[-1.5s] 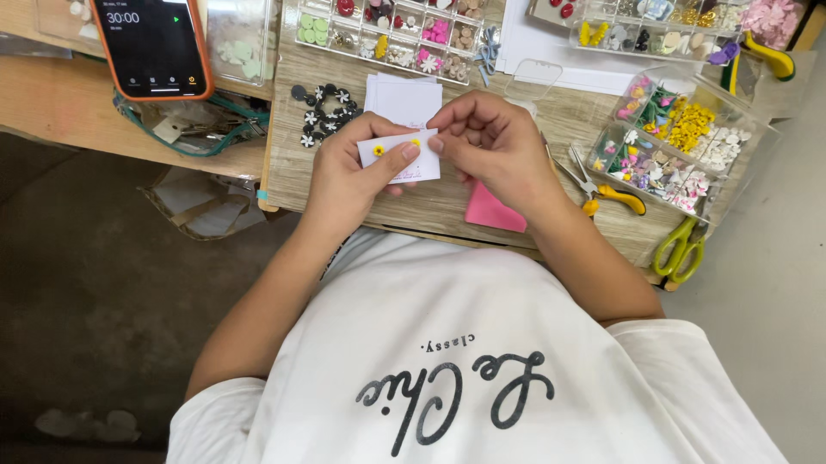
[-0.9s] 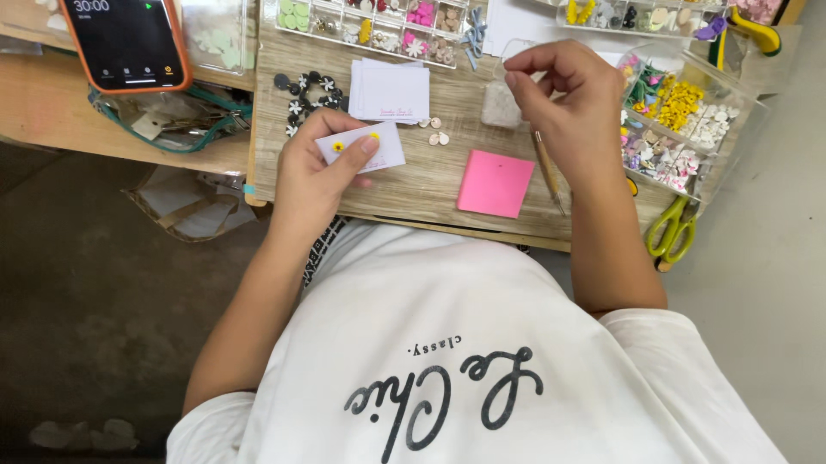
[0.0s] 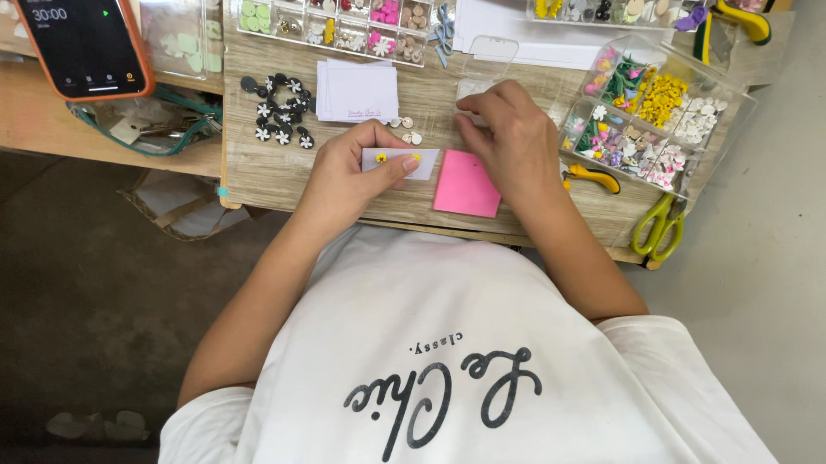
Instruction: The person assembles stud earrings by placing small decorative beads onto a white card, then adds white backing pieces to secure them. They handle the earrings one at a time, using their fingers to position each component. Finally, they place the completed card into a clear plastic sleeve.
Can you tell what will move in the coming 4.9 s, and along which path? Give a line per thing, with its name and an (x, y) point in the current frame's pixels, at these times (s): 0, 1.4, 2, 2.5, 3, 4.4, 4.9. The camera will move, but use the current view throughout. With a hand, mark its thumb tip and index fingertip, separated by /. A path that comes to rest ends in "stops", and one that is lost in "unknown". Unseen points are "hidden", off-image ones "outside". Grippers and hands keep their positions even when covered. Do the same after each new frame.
white card with yellow sunflower earrings: (400, 164) (402, 165) (429, 184) (442, 192) (448, 195) (472, 188) (469, 181)
left hand: (415, 160)/(404, 157) (418, 171)/(414, 162) (453, 200)/(445, 181) (468, 206)/(459, 187) (477, 209)/(470, 190) (481, 200)/(474, 178) (478, 182)/(469, 161)
right hand: (463, 116)/(464, 106) (437, 98)/(443, 98) (474, 161)/(462, 159) (488, 174)/(477, 172) (493, 183)/(482, 181) (508, 198)/(494, 188) (505, 179)/(491, 171)

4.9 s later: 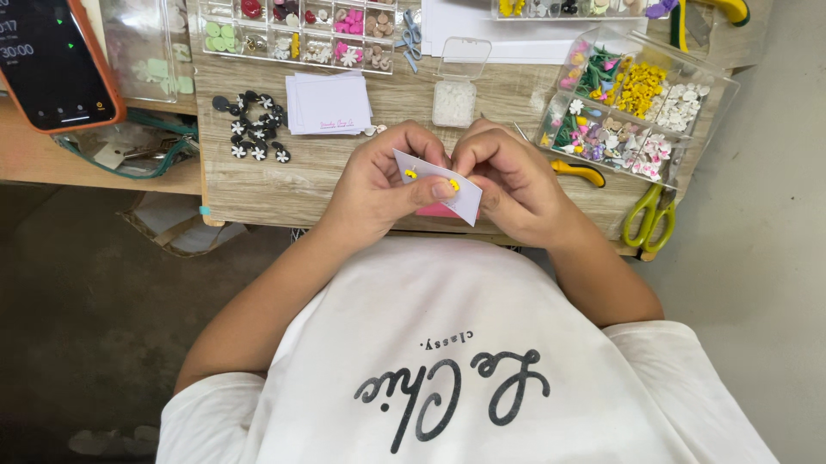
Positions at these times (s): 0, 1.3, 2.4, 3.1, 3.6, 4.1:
white card with yellow sunflower earrings: (438, 186) (428, 119) (499, 182) (500, 184) (502, 181) (505, 177)
left hand: (447, 186)/(438, 165) (403, 110)/(414, 97) (482, 169)/(484, 154) (477, 171)/(480, 153) (478, 170)/(474, 148) (484, 169)/(485, 140)
right hand: (469, 182)/(458, 174) (529, 104)/(525, 106) (505, 145)/(493, 145) (504, 154)/(496, 152) (506, 152)/(494, 151) (506, 145)/(494, 147)

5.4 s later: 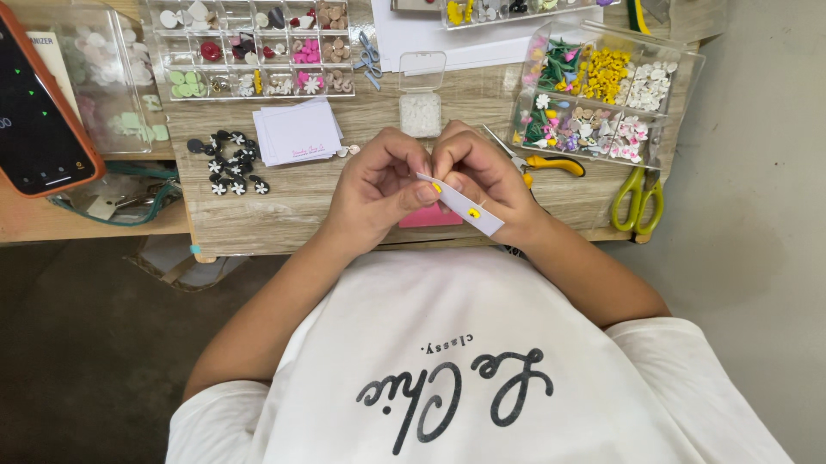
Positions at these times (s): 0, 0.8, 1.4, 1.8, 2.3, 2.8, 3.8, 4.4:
white card with yellow sunflower earrings: (460, 205) (453, 212) (435, 154) (453, 150) (487, 155) (582, 109) (597, 72) (596, 72)
left hand: (436, 188)/(425, 170) (424, 195)/(415, 180) (406, 144)/(396, 140) (417, 148)/(412, 149) (498, 160)/(499, 135) (582, 115)/(587, 69) (589, 71)/(594, 49) (587, 70)/(592, 49)
right hand: (452, 178)/(439, 178) (440, 188)/(434, 183) (493, 116)/(450, 108) (483, 139)/(480, 130) (517, 168)/(518, 155) (683, 104)/(684, 92) (651, 79)/(658, 82) (647, 82)/(656, 88)

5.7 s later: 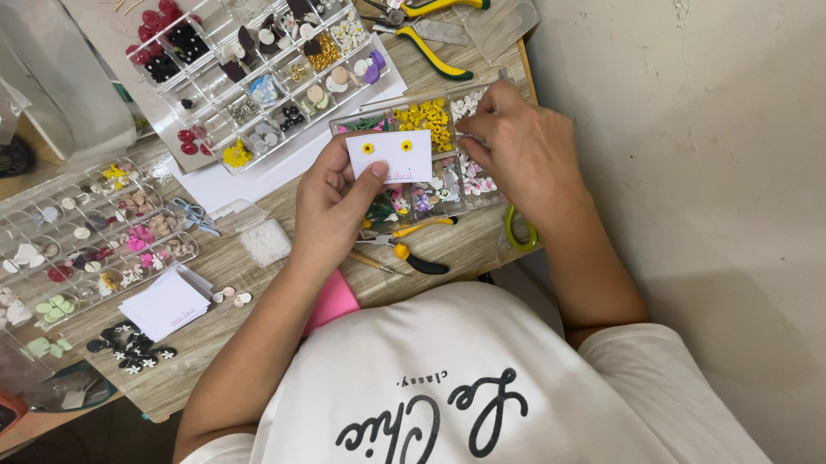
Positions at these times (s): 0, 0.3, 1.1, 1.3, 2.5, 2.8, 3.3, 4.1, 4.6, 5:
white card with yellow sunflower earrings: (390, 157) (390, 156) (252, 275) (209, 331) (204, 384) (197, 391) (188, 410) (190, 363) (170, 365) (167, 351)
small white flower stud earring: hidden hidden (374, 240) (310, 308) (315, 299) stops
left hand: (382, 163)/(383, 147) (384, 163)/(383, 144) (248, 289)/(236, 263) (205, 345)/(192, 325) (201, 397)/(190, 379) (195, 406)/(182, 383) (188, 421)/(176, 389) (170, 377)/(164, 368) (147, 378)/(141, 365) (149, 364)/(137, 349)
right hand: (460, 140)/(460, 129) (472, 131)/(468, 124) (376, 250)/(376, 243) (312, 317)/(311, 311) (308, 314)/(297, 309) (290, 337)/(273, 318) (204, 401)/(173, 380) (210, 357)/(202, 339) (186, 353)/(178, 340) (176, 338)/(174, 322)

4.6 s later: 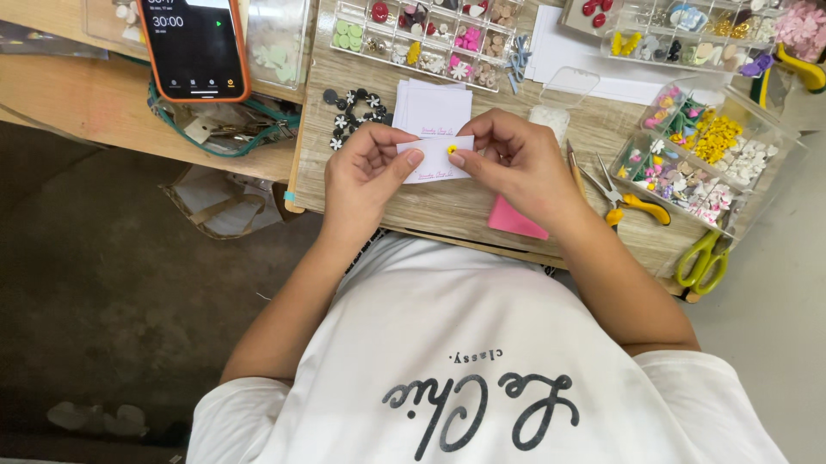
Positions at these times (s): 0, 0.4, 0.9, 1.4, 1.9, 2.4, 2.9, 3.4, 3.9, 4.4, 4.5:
white card with yellow sunflower earrings: (435, 159) (445, 145) (448, 140) (450, 103) (426, 3) (425, 0) (428, 4) (434, 4) (434, 5) stops
left hand: (417, 153)/(412, 139) (430, 143)/(426, 123) (433, 139)/(432, 121) (438, 90)/(450, 68) (399, 0)/outside outside outside outside outside (413, 4)/outside (413, 4)/outside
right hand: (456, 159)/(459, 143) (464, 139)/(466, 126) (465, 141)/(467, 124) (469, 106)/(470, 85) outside outside outside outside outside outside outside

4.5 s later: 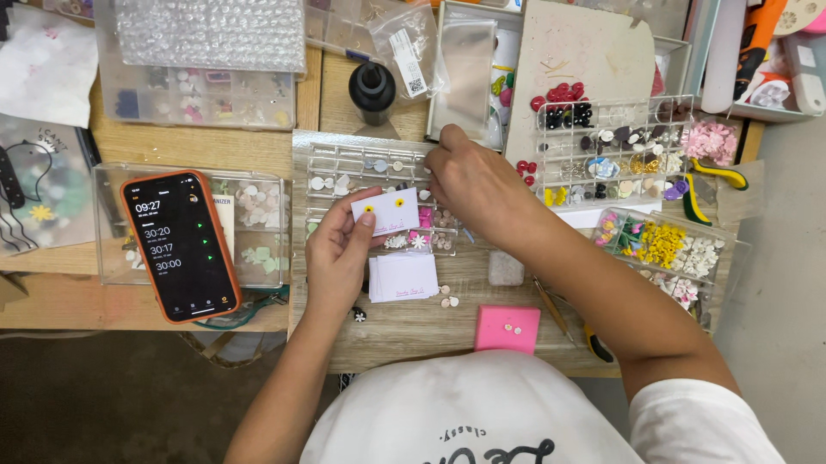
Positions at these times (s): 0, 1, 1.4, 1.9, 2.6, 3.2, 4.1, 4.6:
white card with yellow sunflower earrings: (386, 213) (387, 214) (385, 212) (385, 213) (386, 212) (387, 215) (422, 317) (448, 349)
tiny dark stud earring: hidden hidden hidden hidden hidden hidden (470, 306) (473, 352)
left hand: (366, 214)/(375, 189) (368, 214)/(376, 191) (366, 215)/(373, 191) (366, 214)/(374, 192) (365, 215)/(373, 192) (366, 217)/(374, 195) (409, 312)/(414, 298) (434, 349)/(419, 343)
right hand: (437, 181)/(442, 174) (435, 183)/(445, 173) (435, 182)/(442, 183) (434, 183)/(442, 176) (445, 182)/(448, 180) (443, 184)/(446, 180) (472, 305)/(477, 299) (477, 352)/(475, 343)

